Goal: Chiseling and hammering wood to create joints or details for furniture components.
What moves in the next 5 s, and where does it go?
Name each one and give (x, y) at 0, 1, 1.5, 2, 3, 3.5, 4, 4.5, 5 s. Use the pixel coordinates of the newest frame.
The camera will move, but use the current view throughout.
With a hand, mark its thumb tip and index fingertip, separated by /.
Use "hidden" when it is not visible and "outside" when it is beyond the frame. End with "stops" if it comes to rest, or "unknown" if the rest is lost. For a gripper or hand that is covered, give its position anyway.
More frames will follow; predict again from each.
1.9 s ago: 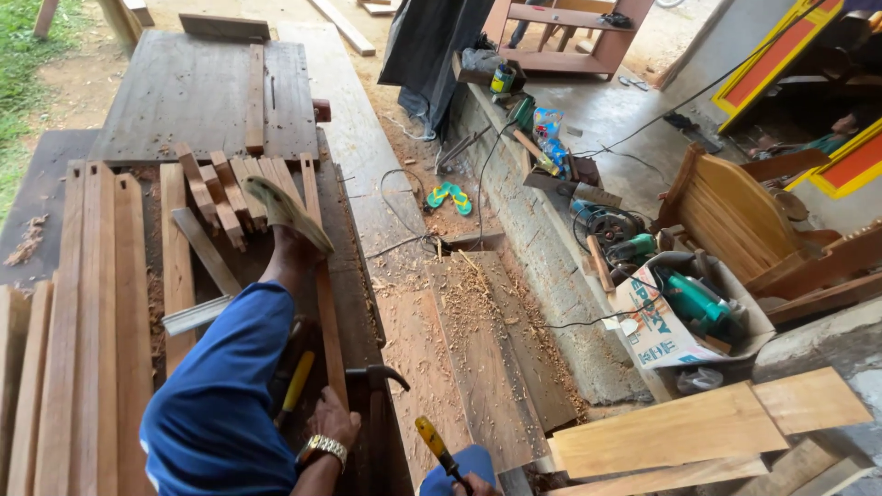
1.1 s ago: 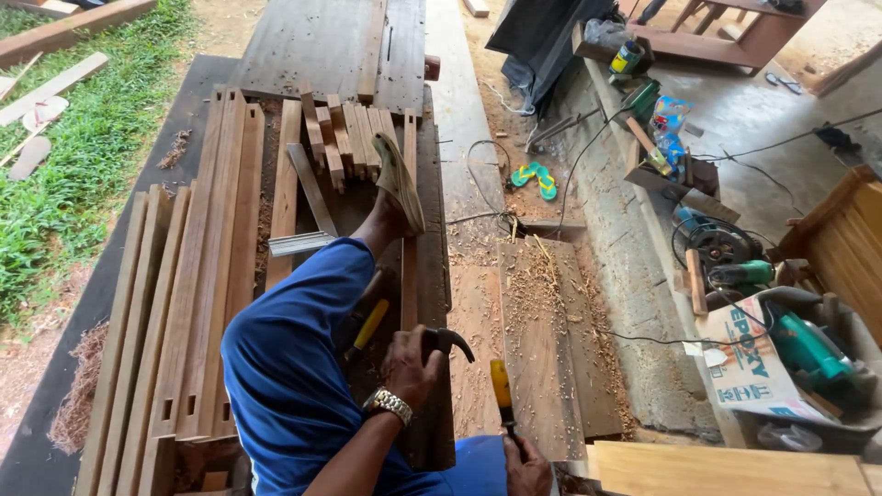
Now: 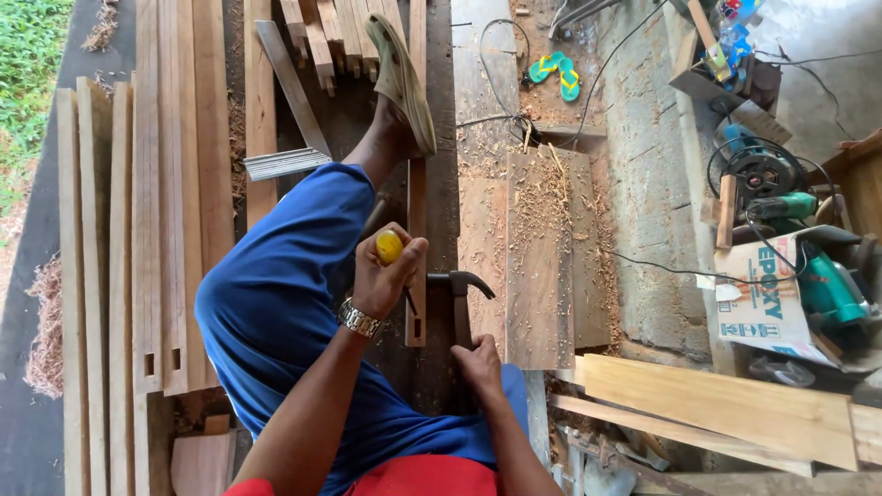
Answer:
yellow-handled chisel: (393, 258) (396, 267) (399, 268) (467, 287) (436, 276) (437, 275) (438, 283) (439, 290) (428, 304)
claw hammer: (460, 314) (508, 373) (519, 377) (533, 370) (498, 285) (652, 268) (484, 307) (732, 352) (509, 322)
left hand: (423, 244)/(414, 254) (426, 248)/(413, 264) (431, 251)/(418, 266) (499, 293)/(477, 298) (464, 271)/(450, 278) (465, 274)/(450, 278) (467, 291)/(451, 290) (467, 295)/(452, 296) (458, 315)/(448, 307)
right hand: (454, 347)/(473, 341) (481, 391)/(493, 402) (491, 396)/(502, 404) (504, 389)/(515, 399) (498, 336)/(518, 322) (573, 324)/(605, 318) (498, 353)/(509, 327) (569, 342)/(589, 349) (499, 370)/(519, 358)

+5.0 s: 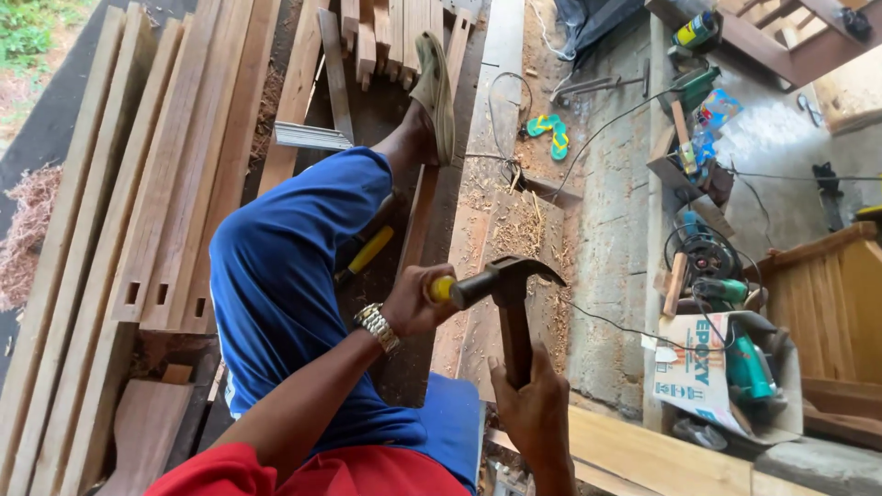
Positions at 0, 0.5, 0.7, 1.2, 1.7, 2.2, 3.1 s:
yellow-handled chisel: (438, 291) (428, 215) (447, 247) (432, 246) (432, 249) (444, 253) hidden
claw hammer: (513, 321) (518, 363) (531, 381) (533, 387) (533, 389) (532, 379) (489, 306)
left hand: (464, 307)/(456, 298) (456, 213)/(443, 223) (468, 240)/(450, 252) (467, 242)/(445, 252) (466, 244)/(446, 255) (478, 257)/(456, 266) (477, 284)/(477, 275)
right hand: (494, 362)/(514, 356) (488, 400)/(508, 408) (500, 412)/(519, 420) (499, 418)/(517, 426) (500, 419)/(516, 426) (501, 411)/(518, 420) (494, 353)/(512, 337)

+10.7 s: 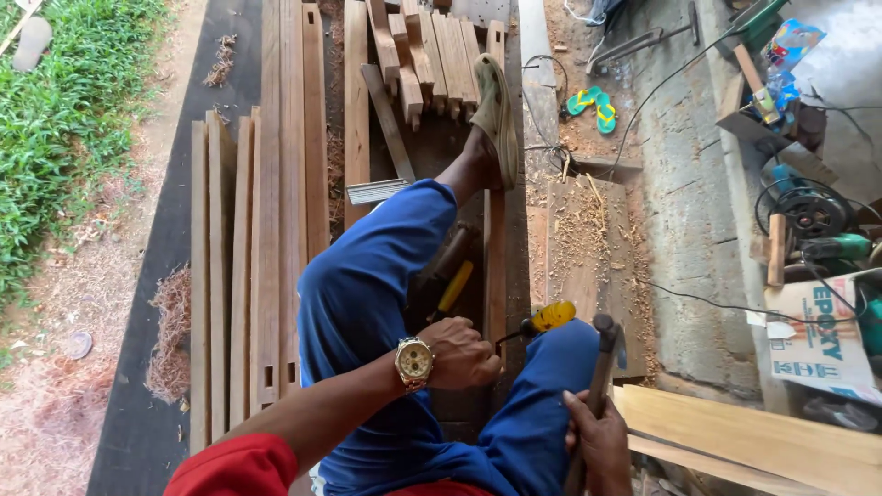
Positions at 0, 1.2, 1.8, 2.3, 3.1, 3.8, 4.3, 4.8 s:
yellow-handled chisel: (539, 324) (496, 374) (488, 289) (490, 287) (508, 284) (513, 295) (517, 304) (513, 309)
claw hammer: (599, 379) (576, 377) (580, 392) (579, 393) (734, 330) (562, 316) (822, 402) (659, 326)
left hand: (485, 369)/(469, 363) (556, 378)/(534, 375) (544, 283)/(520, 298) (542, 282)/(518, 296) (549, 290)/(529, 298) (538, 299)/(527, 299) (543, 306)/(525, 310) (539, 314)/(523, 314)
right hand: (567, 397)/(574, 401) (556, 401)/(573, 410) (560, 403)/(576, 413) (558, 405)/(587, 406) (680, 363)/(702, 340) (574, 370)/(589, 345) (881, 370)/(847, 409) (620, 373)/(644, 370)

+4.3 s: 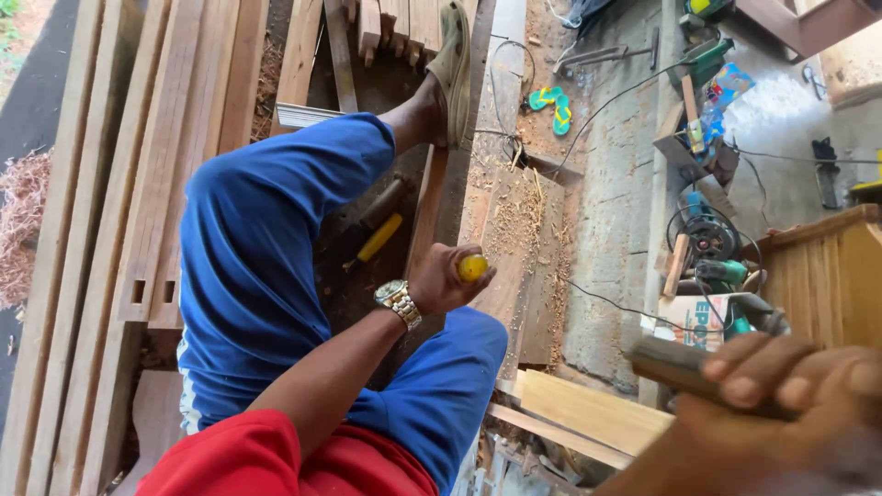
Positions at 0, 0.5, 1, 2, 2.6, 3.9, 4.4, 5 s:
yellow-handled chisel: (467, 270) (462, 274) (455, 284) (453, 245) (450, 226) (481, 260) (474, 267) (459, 270)
claw hammer: (730, 383) (601, 304) (492, 307) (495, 390) (500, 388) (763, 371) (701, 380) (518, 310)
left hand: (495, 273)/(476, 273) (489, 280)/(474, 277) (480, 293)/(475, 287) (489, 233)/(469, 244) (485, 223)/(464, 235) (509, 262)/(492, 261) (500, 272)/(482, 270) (485, 284)/(490, 268)
right hand: (786, 360)/(750, 390) (557, 343)/(578, 343) (483, 350)/(504, 341) (467, 405)/(476, 412) (471, 402)/(480, 408) (580, 337)/(590, 339) (627, 359)/(652, 361) (500, 353)/(520, 349)

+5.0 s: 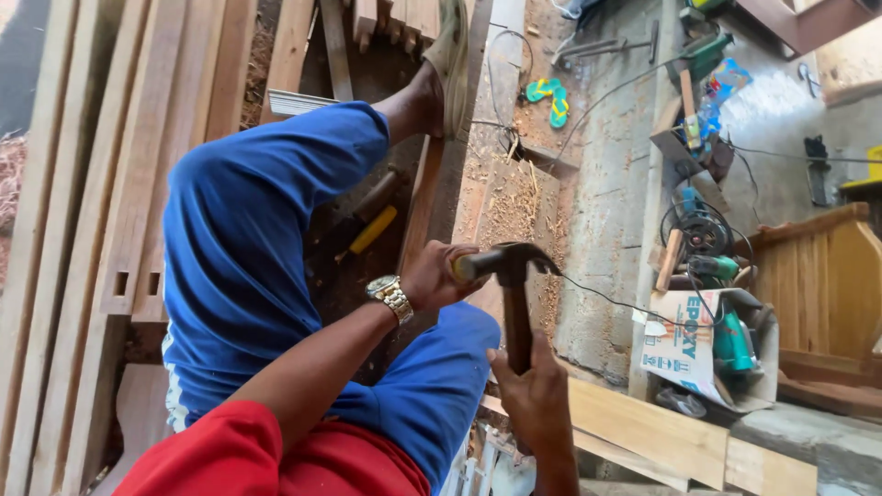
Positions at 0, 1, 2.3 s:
yellow-handled chisel: (456, 269) (463, 215) (474, 235)
claw hammer: (515, 310) (501, 385) (496, 387)
left hand: (482, 282)/(487, 266) (496, 220)/(478, 227) (508, 240)/(484, 247)
right hand: (497, 354)/(517, 350) (467, 403)/(481, 405) (465, 402)/(475, 407)

